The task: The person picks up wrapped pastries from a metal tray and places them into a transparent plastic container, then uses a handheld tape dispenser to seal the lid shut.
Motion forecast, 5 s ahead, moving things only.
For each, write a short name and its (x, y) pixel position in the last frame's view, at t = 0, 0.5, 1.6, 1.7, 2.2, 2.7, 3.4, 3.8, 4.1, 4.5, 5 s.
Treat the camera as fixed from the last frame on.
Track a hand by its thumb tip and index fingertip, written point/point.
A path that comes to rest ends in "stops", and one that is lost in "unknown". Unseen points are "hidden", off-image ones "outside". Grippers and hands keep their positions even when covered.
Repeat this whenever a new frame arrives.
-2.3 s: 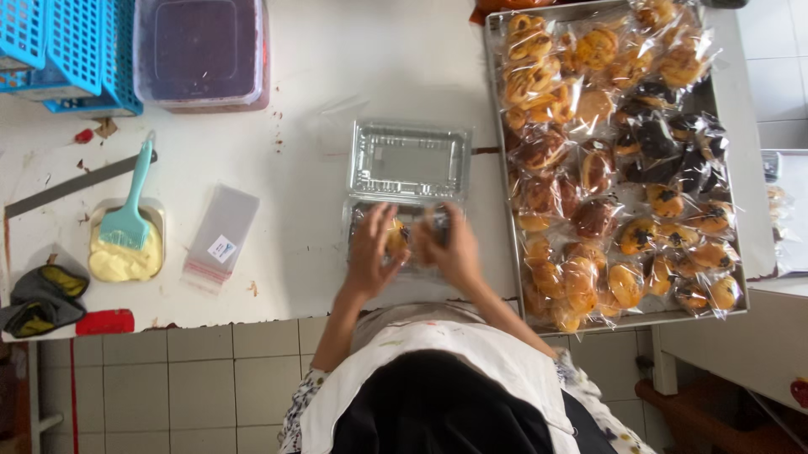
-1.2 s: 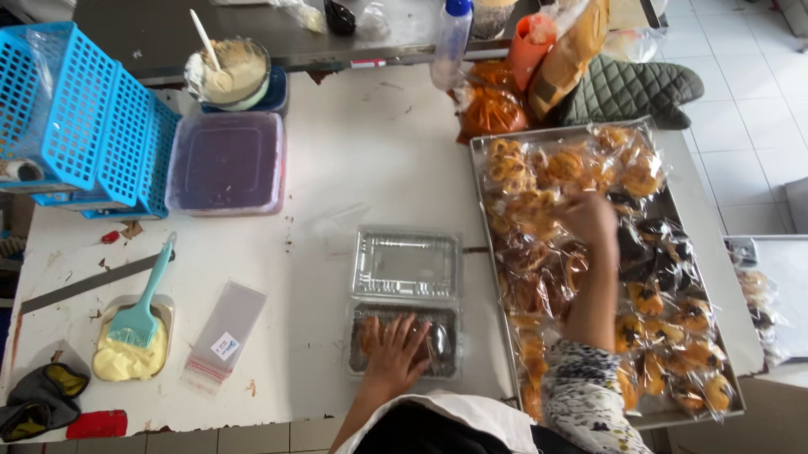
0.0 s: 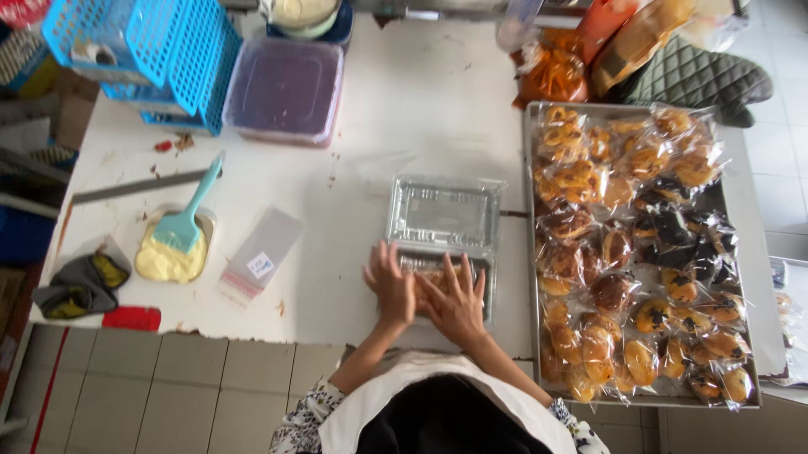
clear plastic clamshell container: (441, 250) (436, 239) (425, 331) (433, 338) (448, 357) (303, 390) (26, 346) outside outside outside outside
long wrapped golden pastry pack: (429, 285) (428, 278) (431, 329) (436, 337) (450, 348) (332, 356) (91, 342) outside (8, 193) outside (48, 50)
left hand: (407, 268)/(390, 242) (411, 177)/(406, 167) (418, 303)/(405, 272) (414, 326)/(407, 286) (429, 357)/(419, 316) (304, 380)/(279, 349) (91, 383)/(79, 361) outside outside/(18, 223) outside (38, 95)/(56, 92)
right hand: (418, 305)/(417, 276) (424, 292)/(420, 266) (459, 327)/(495, 295) (467, 334)/(512, 292) (475, 332)/(503, 282) (392, 288)/(379, 272) (205, 275)/(207, 276) (174, 311)/(185, 313) (135, 268)/(141, 280) (49, 143)/(66, 138) (203, 83)/(211, 71)

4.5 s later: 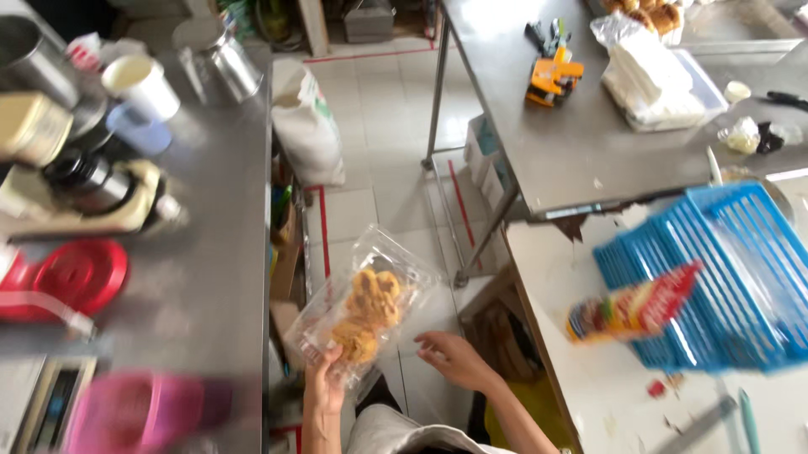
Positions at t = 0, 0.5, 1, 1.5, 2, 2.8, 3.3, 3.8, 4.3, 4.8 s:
clear plastic clamshell container: (362, 309) (412, 268) (424, 279) (422, 212) (404, 243) outside outside outside outside outside
small purple and metal stapler: (535, 38) (535, 38) (547, 113) (505, 101) (398, 155) outside outside outside hidden hidden
long wrapped golden pastry pack: (366, 315) (415, 272) (430, 282) (415, 213) (403, 242) outside outside outside outside outside
left hand: (336, 347)/(325, 320) (397, 301)/(381, 287) (414, 305)/(398, 296) (382, 217)/(385, 200) (379, 214)/(420, 205) outside outside outside outside outside
right hand: (421, 351)/(418, 338) (520, 263)/(517, 248) (529, 157)/(536, 136) (503, 210)/(502, 200) (420, 306)/(433, 300) outside outside outside outside outside

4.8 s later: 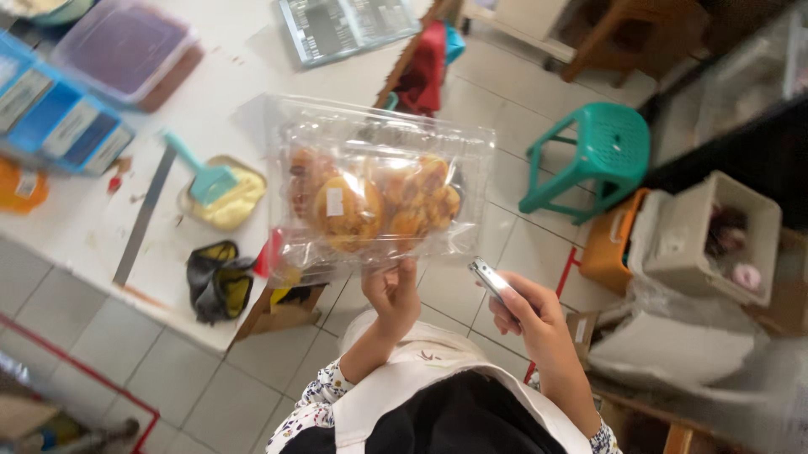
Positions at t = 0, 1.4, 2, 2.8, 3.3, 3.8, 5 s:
clear plastic clamshell container: (376, 192) (215, 193) (281, 110) (369, 37) (378, 41) (360, 43) (380, 156)
small purple and metal stapler: (494, 285) (333, 178) (385, 89) (444, 99) (468, 149) (465, 131) (444, 60)
long wrapped golden pastry pack: (383, 203) (227, 193) (295, 114) (376, 48) (381, 55) (359, 55) (385, 152)
left hand: (407, 263)/(405, 254) (281, 223)/(275, 214) (342, 144)/(335, 140) (405, 82)/(402, 81) (402, 94)/(403, 100) (389, 101)/(381, 111) (364, 127)/(378, 136)
right hand: (505, 289)/(481, 285) (339, 179)/(335, 177) (393, 91)/(395, 91) (443, 86)/(431, 105) (466, 135)/(468, 142) (473, 141)/(460, 135) (441, 71)/(431, 72)

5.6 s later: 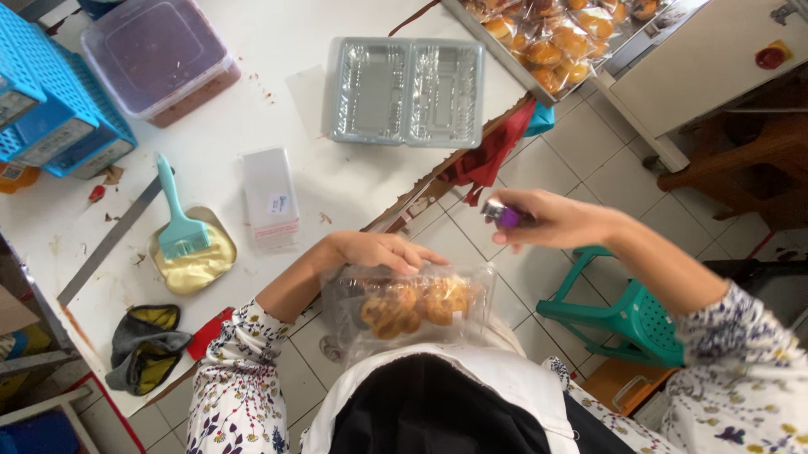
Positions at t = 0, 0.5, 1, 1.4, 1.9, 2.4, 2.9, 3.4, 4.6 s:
clear plastic clamshell container: (410, 306) (420, 304) (426, 315) (420, 320) (420, 322) (419, 315) (420, 310) (428, 318) outside
small purple and metal stapler: (505, 214) (541, 248) (542, 269) (536, 276) (506, 263) (512, 287) (512, 314) (524, 286) (427, 123)
long wrapped golden pastry pack: (415, 305) (429, 303) (435, 313) (432, 319) (432, 321) (429, 314) (428, 311) (438, 318) outside
left hand: (414, 276)/(410, 289) (426, 284)/(445, 274) (481, 290)/(472, 290) (482, 282)/(476, 286) (479, 283)/(473, 289) (480, 276)/(478, 282) (474, 266)/(468, 274) (488, 284)/(484, 287) (266, 50)/(266, 51)
right hand: (495, 240)/(489, 224) (499, 271)/(527, 240) (544, 249)/(564, 234) (538, 260)/(570, 248) (499, 242)/(501, 233) (497, 271)/(493, 265) (495, 308)/(491, 293) (509, 314)/(503, 286) (429, 144)/(431, 154)

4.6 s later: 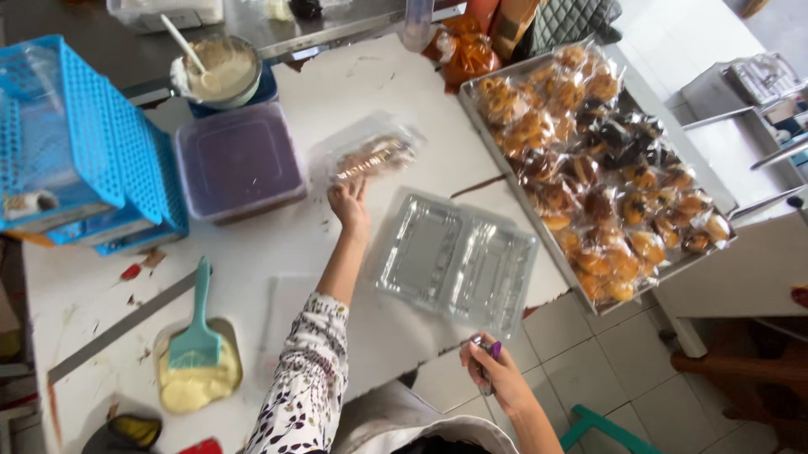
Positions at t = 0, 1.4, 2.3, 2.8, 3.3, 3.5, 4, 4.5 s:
clear plastic clamshell container: (370, 154) (327, 137) stops
small purple and metal stapler: (484, 361) hidden (516, 275) stops
long wrapped golden pastry pack: (372, 158) (323, 142) stops
small wrapped golden buns: hidden (597, 256) (457, 299) (418, 311) (417, 326) (415, 323) (402, 325) (414, 327)
wrapped dark chocolate buns: hidden (641, 154) (641, 154) (641, 154) (636, 173) (638, 162) (453, 310) (464, 299)
left hand: (338, 181)/(337, 179) (538, 260)/(536, 241) (463, 295)/(453, 279) (408, 321)/(390, 303) (425, 327)/(403, 309) (431, 324)/(416, 307) (460, 342)/(441, 299) (459, 334)/(450, 289)
right hand: (472, 345)/(471, 353) (578, 268)/(593, 245) (478, 301)/(474, 280) (431, 278)/(444, 257) (604, 187)/(634, 158) (612, 176)/(625, 148) (441, 337)/(441, 303) (473, 264)/(483, 234)

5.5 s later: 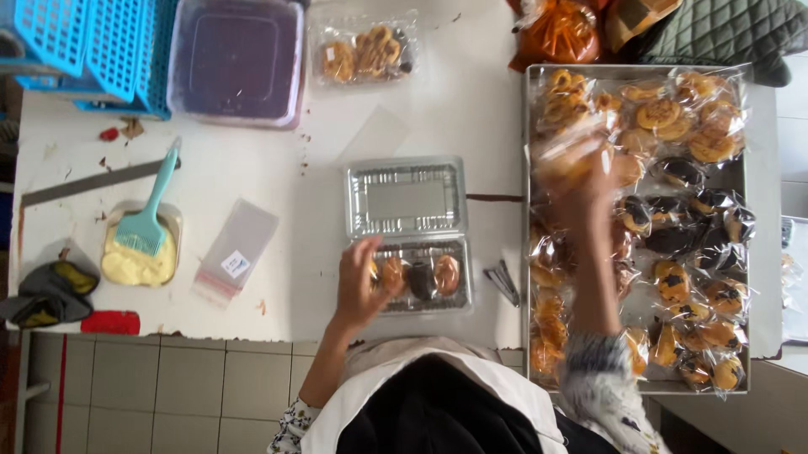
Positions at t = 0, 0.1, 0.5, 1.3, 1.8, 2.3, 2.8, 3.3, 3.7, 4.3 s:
clear plastic clamshell container: (408, 236) (408, 236) (408, 236) (404, 229) (405, 228) (399, 232) (396, 294) (403, 316) (403, 316) (384, 267)
long wrapped golden pastry pack: (574, 151) (449, 245) (402, 276) (413, 265) (413, 265) (413, 265) (413, 265) (415, 306) (421, 307) (407, 249)
left hand: (405, 283)/(383, 235) (391, 282)/(368, 236) (393, 280)/(381, 262) (370, 167)/(366, 154) (371, 163)/(366, 151) (375, 167)/(364, 149) (405, 286)/(395, 243) (392, 307)/(377, 281) (389, 336)/(359, 271) (345, 265)/(335, 234)
right hand: (580, 166)/(586, 155) (459, 249)/(457, 215) (414, 311)/(403, 272) (437, 161)/(439, 149) (440, 151)/(437, 144) (437, 146)/(440, 147) (418, 297)/(426, 252) (436, 298)/(449, 268) (460, 292)/(467, 267) (497, 274)/(508, 252)

